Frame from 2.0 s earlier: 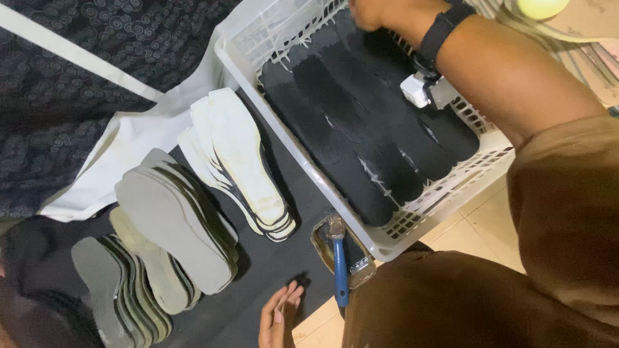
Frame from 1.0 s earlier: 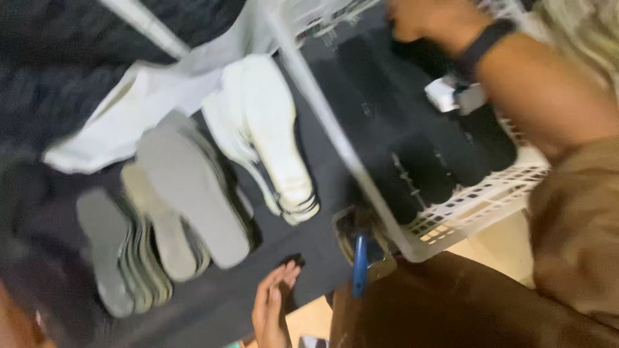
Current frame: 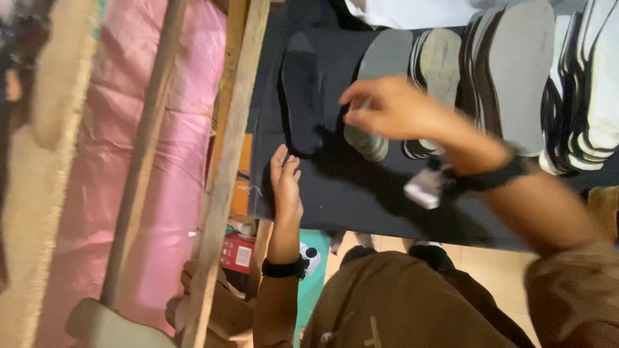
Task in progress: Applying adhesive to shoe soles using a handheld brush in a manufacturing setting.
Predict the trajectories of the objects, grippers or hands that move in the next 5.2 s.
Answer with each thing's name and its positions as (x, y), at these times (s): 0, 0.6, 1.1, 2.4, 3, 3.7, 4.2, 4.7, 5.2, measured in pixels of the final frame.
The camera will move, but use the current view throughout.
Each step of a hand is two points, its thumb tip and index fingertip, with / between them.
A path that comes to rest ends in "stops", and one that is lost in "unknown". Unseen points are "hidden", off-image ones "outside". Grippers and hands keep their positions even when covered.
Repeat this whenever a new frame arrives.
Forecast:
black shoe sole: (303, 94) (287, 96) (287, 98) (444, 207) (518, 236) (538, 243) (547, 242) (560, 236) (574, 238)
left hand: (293, 161)/(284, 146) (280, 148)/(273, 134) (278, 155)/(272, 141) (480, 205)/(501, 190) (577, 239)/(585, 223) (604, 250)/(607, 232) (607, 243)/outside (608, 231)/outside outside
right hand: (354, 117)/(350, 102) (290, 139)/(303, 126) (287, 133)/(301, 127) outside outside outside outside outside outside

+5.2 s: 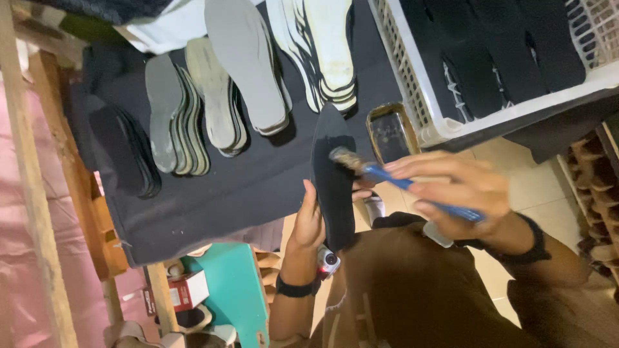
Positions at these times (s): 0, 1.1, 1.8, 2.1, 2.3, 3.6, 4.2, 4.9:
blue-handled glue brush: (406, 184) (342, 208) (354, 179) (375, 205) (379, 154) (377, 202) (380, 181) (373, 188)
black shoe sole: (334, 178) (308, 167) (315, 167) (317, 166) (325, 172) (323, 167) (327, 169) (335, 173)
left hand: (304, 178)/(357, 171) (280, 169)/(317, 148) (280, 167)/(322, 147) (277, 165)/(321, 142) (288, 168)/(332, 149) (287, 160)/(330, 140) (292, 163)/(337, 149) (303, 164)/(343, 152)
right hand: (416, 200)/(419, 185) (353, 230)/(349, 215) (365, 200)/(358, 187) (375, 221)/(368, 208) (378, 171)/(371, 157) (385, 219)/(376, 203) (379, 187)/(378, 177) (368, 196)/(365, 182)

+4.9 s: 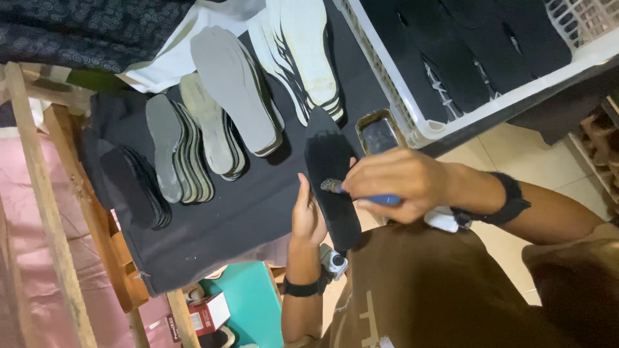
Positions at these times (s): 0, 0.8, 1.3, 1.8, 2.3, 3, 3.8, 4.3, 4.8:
blue-handled glue brush: (362, 193) (367, 156) (341, 193) (364, 177) (366, 233) (370, 230) (372, 222) (379, 202) (369, 215)
black shoe sole: (332, 179) (336, 176) (317, 150) (319, 142) (295, 137) (287, 143) (290, 144) (296, 142) (298, 144)
left hand: (299, 173)/(338, 158) (306, 170)/(339, 155) (286, 150)/(326, 127) (293, 151)/(325, 122) (272, 147)/(302, 118) (260, 153)/(291, 123) (264, 154)/(293, 124) (269, 154)/(300, 124) (272, 152)/(303, 126)
right hand: (359, 201)/(354, 188) (364, 168)/(362, 155) (350, 213)/(342, 200) (367, 187)/(360, 176) (373, 244)/(366, 233) (374, 241)/(367, 233) (373, 234)/(367, 223) (382, 204)/(374, 197) (372, 229)/(367, 217)

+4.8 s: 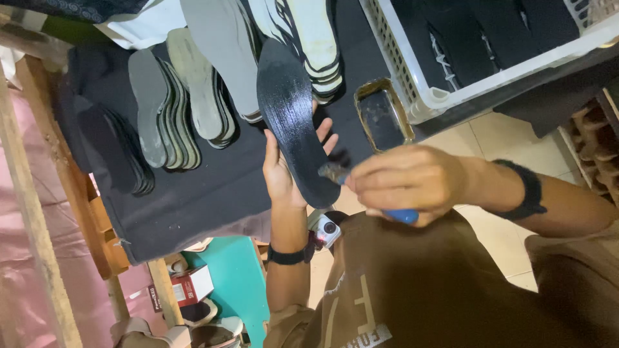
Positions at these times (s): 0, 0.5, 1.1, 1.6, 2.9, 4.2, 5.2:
blue-handled glue brush: (368, 193) (392, 196) (353, 176) (351, 181) (286, 235) (260, 162) (256, 191)
black shoe sole: (293, 124) (293, 124) (288, 123) (283, 134) (172, 172) (188, 187) (200, 179)
left hand: (266, 131)/(299, 105) (265, 134)/(299, 109) (264, 135)/(302, 111) (258, 145)/(292, 121) (154, 185)/(180, 162) (170, 199)/(193, 185) (182, 190)/(212, 179)
right hand: (369, 208)/(365, 195) (387, 202)/(380, 197) (347, 191)/(340, 181) (322, 200)/(312, 190) (189, 255)/(188, 249) (148, 196)/(150, 189) (185, 213)/(176, 204)

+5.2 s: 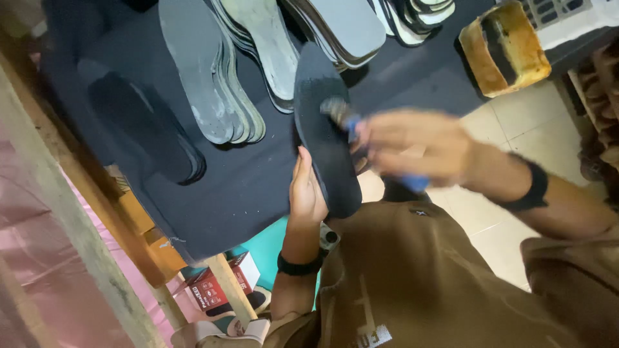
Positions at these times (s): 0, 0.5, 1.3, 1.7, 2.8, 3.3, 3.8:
blue-handled glue brush: (373, 144) (458, 160) (449, 73) (464, 74) (448, 50) stops
black shoe sole: (324, 130) (322, 127) (361, 136) (440, 112) outside hidden hidden
left hand: (302, 147)/(338, 130) (296, 142)/(335, 123) (338, 151)/(355, 123) (416, 131)/(433, 100) (486, 57)/(526, 53) (451, 74)/(469, 59) (464, 51)/(461, 38)
right hand: (382, 164)/(378, 151) (492, 158)/(486, 151) (522, 85)/(518, 66) (548, 109)/(557, 63) outside unknown

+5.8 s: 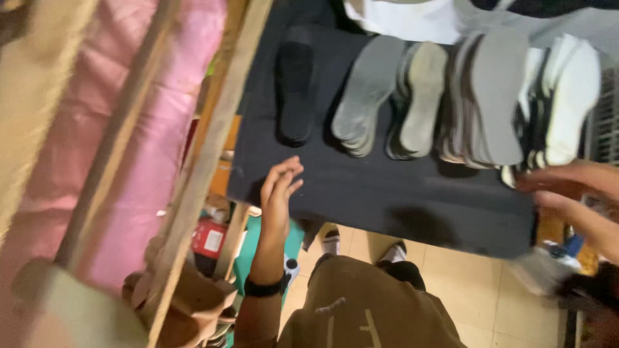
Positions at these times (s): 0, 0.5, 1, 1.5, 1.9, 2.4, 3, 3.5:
blue-handled glue brush: (524, 234) (524, 234) (524, 234) (524, 234) (524, 234) (524, 234) (524, 234) (599, 238)
black shoe sole: (295, 85) (295, 85) (265, 85) (264, 86) (261, 89) (277, 152) (469, 205) (571, 231)
left hand: (289, 175)/(299, 167) (266, 134)/(263, 122) (269, 133)/(262, 122) (263, 135)/(266, 127) (249, 148)/(254, 136) (263, 134)/(287, 110) (427, 176)/(457, 180) (508, 202)/(531, 214)

